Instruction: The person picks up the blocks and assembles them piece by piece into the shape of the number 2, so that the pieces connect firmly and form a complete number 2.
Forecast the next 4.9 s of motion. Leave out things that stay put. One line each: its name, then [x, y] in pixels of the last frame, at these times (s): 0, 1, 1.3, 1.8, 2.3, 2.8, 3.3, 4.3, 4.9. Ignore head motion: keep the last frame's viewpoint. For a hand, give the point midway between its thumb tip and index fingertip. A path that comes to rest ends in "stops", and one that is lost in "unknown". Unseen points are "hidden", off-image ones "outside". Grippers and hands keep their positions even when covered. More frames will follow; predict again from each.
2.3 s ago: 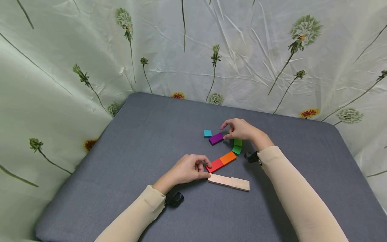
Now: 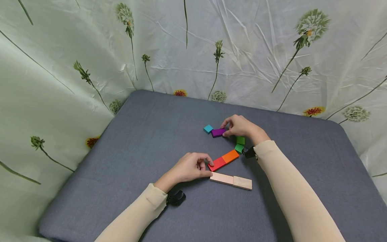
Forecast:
purple rectangular block: [219, 132] [224, 127] [225, 126] [227, 125] stops
right hand: [221, 132] [227, 128] [229, 127] stops

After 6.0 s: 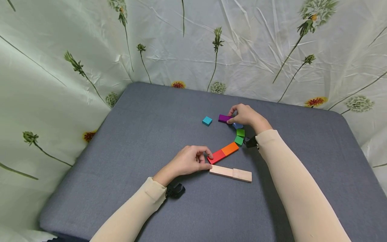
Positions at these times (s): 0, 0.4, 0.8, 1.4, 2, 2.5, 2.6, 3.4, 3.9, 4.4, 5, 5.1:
right hand: [227, 119] [228, 119] [227, 120] [226, 118] [218, 119] [210, 121] [209, 121] [209, 122] [211, 123] [208, 120] [211, 118] [212, 118]

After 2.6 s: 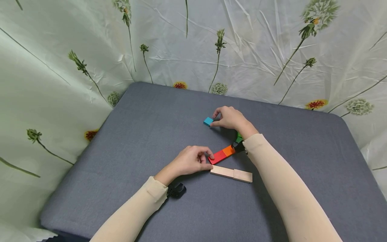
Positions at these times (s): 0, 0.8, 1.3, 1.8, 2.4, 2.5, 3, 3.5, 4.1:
right hand: [211, 122] [211, 123] [213, 123] [210, 121] [213, 119] [213, 118] [213, 119] [214, 119] [217, 113]

